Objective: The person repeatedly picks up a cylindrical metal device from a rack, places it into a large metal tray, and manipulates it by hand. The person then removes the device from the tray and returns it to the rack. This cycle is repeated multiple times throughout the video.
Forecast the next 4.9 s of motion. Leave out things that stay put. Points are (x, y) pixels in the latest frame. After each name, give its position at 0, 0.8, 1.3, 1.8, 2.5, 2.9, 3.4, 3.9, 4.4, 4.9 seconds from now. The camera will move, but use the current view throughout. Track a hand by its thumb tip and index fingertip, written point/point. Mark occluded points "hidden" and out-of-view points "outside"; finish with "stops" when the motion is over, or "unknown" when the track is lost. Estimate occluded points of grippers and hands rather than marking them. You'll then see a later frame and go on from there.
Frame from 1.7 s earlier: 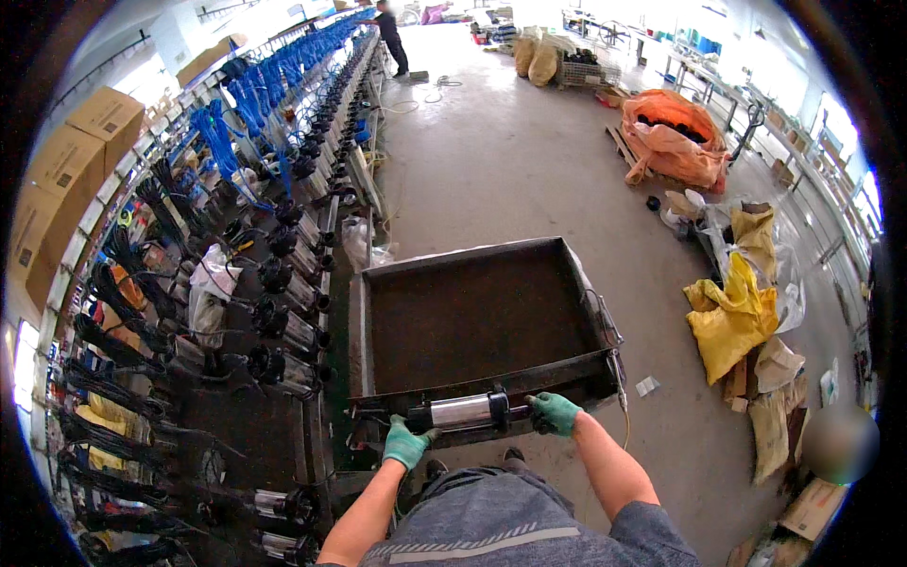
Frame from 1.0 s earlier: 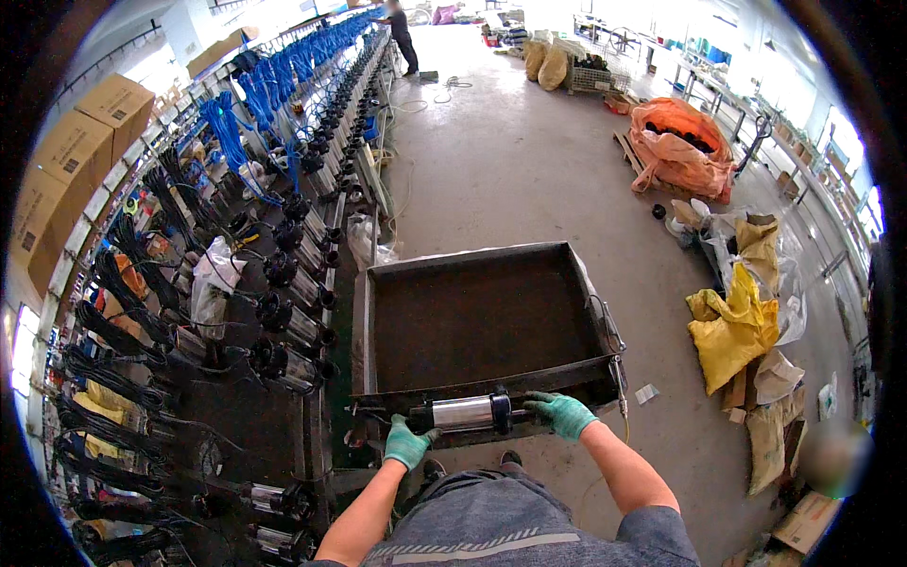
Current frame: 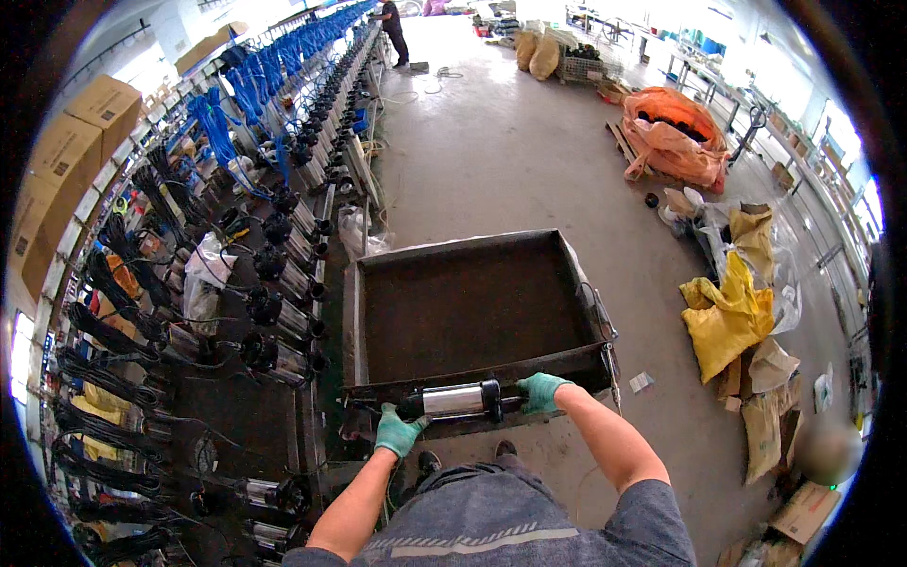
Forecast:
metal air chuck on yellow hose: (614, 376) (614, 376) (608, 376) (557, 422) (549, 424) (553, 421) (614, 374) (608, 371) stops
left hand: (429, 421)/(402, 408) (420, 420)/(397, 405) (415, 421)/(393, 405) (416, 423)/(388, 407) (420, 424)/(386, 407) (420, 423)/(388, 406) (425, 421)/(396, 406) (367, 404)/(359, 393) (362, 401)/(364, 389) (365, 406)/(372, 407)
right hand: (525, 407)/(522, 394) (535, 410)/(532, 397) (592, 346)/(610, 344) (543, 387)/(537, 393) (536, 384)/(531, 393) (541, 389)/(536, 387) (608, 349)/(615, 349) (526, 354)/(532, 348) (486, 372)/(493, 368) (488, 365)/(494, 363)

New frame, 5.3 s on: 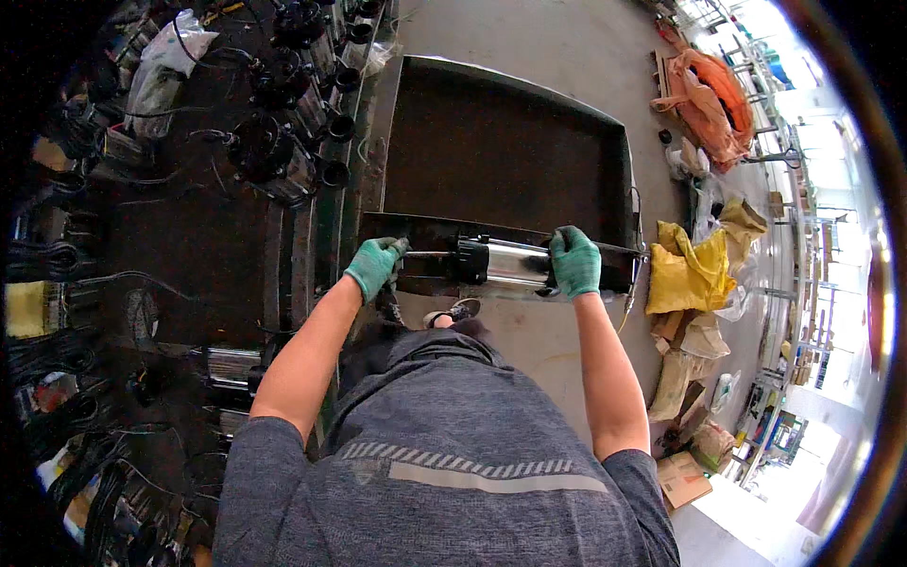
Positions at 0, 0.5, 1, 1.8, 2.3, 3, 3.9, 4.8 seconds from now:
left hand: (407, 240)/(409, 249) (410, 253)/(415, 242) (408, 259)/(408, 234) (408, 246)/(409, 248) (411, 269)/(410, 247) (404, 261)/(405, 236) (401, 251)/(405, 250) (404, 252)/(401, 259)

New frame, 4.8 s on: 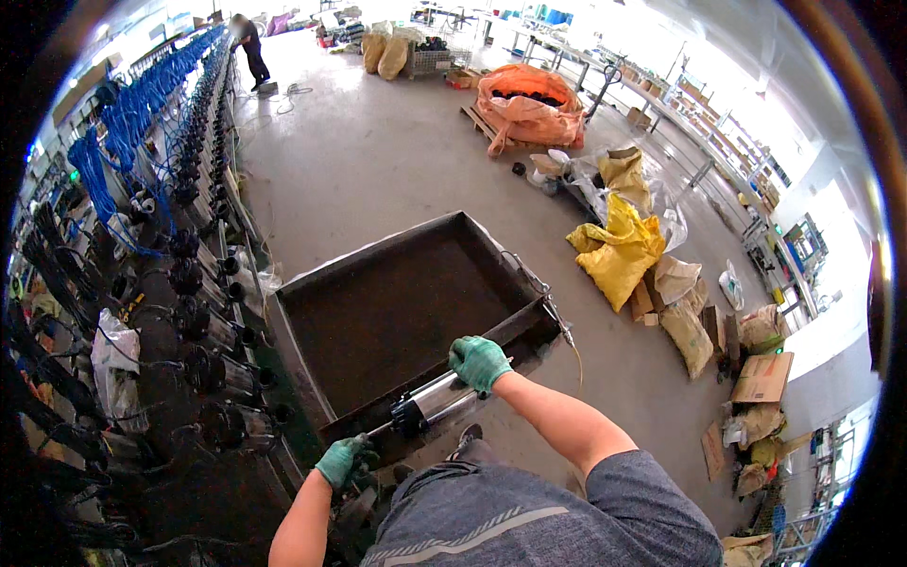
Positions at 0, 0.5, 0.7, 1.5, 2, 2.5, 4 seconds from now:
metal air chuck on yellow hose: (558, 320) (558, 320) (558, 320) (558, 320) (558, 320) (539, 321) (354, 469)
left hand: (367, 438)/(370, 444) (369, 446)/(357, 434) (364, 443)/(356, 433) (360, 432)/(359, 434) (315, 462)/(311, 460) (372, 446)/(360, 438) (340, 435)/(349, 445)
right hand: (452, 356)/(457, 354) (452, 355)/(457, 355) (451, 355)/(457, 355) (450, 356)/(455, 354) (520, 326)/(523, 320) (531, 334)/(527, 336) (456, 363)/(455, 358)

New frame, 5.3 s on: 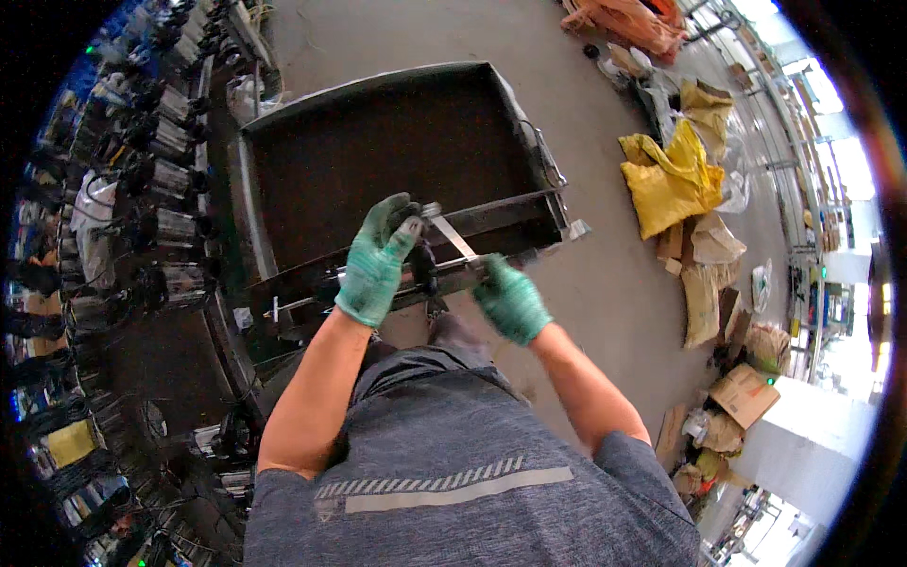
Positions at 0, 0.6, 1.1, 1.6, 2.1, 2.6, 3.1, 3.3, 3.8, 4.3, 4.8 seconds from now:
steel cylindrical pump motor with black end caps: (390, 279) (390, 279) (369, 277) (409, 203) (398, 180) (383, 194) stops
metal air chuck on yellow hose: (459, 242) (564, 227) (562, 212) stops
left hand: (402, 221)/(407, 206) (292, 346)/(291, 338) (264, 337)/(246, 325) (252, 340)/(250, 331) (302, 241)/(295, 251) (297, 243)/(295, 255) (293, 244)/(290, 259) (289, 244)/(285, 261) stops
right hand: (476, 284)/(478, 266) (562, 243)/(566, 235) (413, 271)/(412, 254) (476, 181)/(472, 172) (434, 162)/(433, 149) (413, 178)/(411, 160) (493, 171)/(492, 159) (506, 174)/(512, 172) stops

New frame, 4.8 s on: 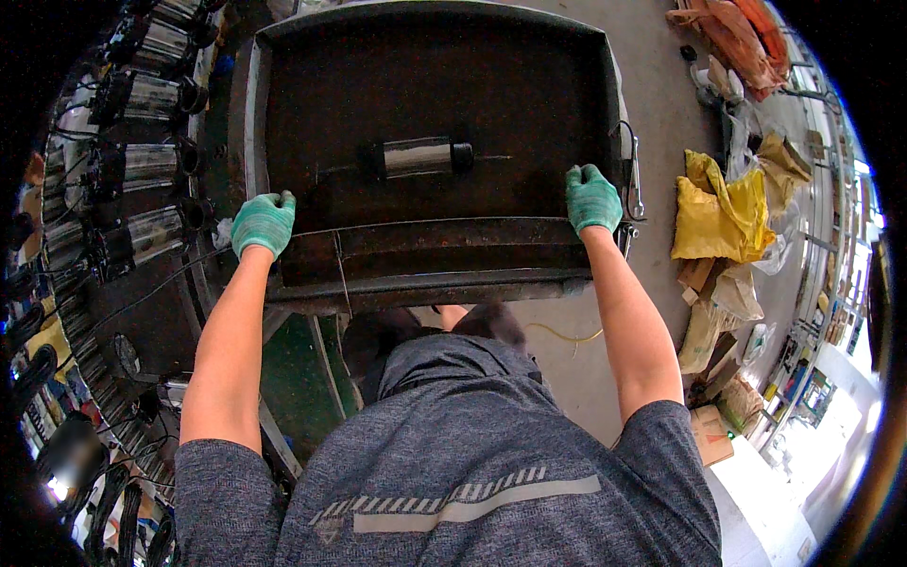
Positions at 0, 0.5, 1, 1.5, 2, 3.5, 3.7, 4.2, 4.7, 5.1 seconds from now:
steel cylindrical pump motor with black end caps: (418, 156) (418, 156) (418, 156) (418, 156) (418, 156) (418, 156) (418, 156) (418, 156) (417, 156) (445, 164)
left hand: (288, 192)/(281, 206) (288, 191)/(280, 205) (288, 191)/(280, 204) (288, 191)/(280, 206) (288, 192)/(280, 204) (288, 192)/(279, 206) (288, 192)/(279, 206) (283, 191)/(276, 197) (390, 169)/(383, 154) (458, 145)/(450, 143)

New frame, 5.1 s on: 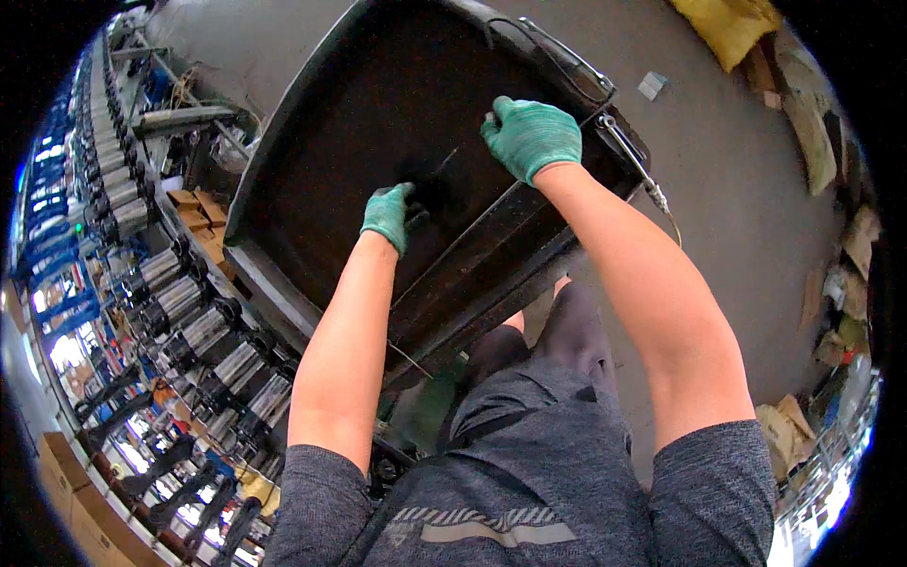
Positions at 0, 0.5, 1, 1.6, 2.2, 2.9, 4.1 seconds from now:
steel cylindrical pump motor with black end caps: (419, 201) (417, 213) (415, 227) (408, 230) (409, 228) (349, 261) (430, 328)
left hand: (409, 182)/(406, 183) (402, 216)/(392, 225) (394, 242)/(382, 251) (390, 247)/(380, 256) (389, 245)/(379, 254) (318, 295)/(309, 310) (473, 347)/(447, 335)
right hand: (492, 116)/(505, 118) (490, 118)/(502, 121) (491, 117)/(504, 119) (491, 118)/(505, 118) (491, 117)/(503, 117) (430, 185)/(429, 163) (521, 273)/(510, 258)

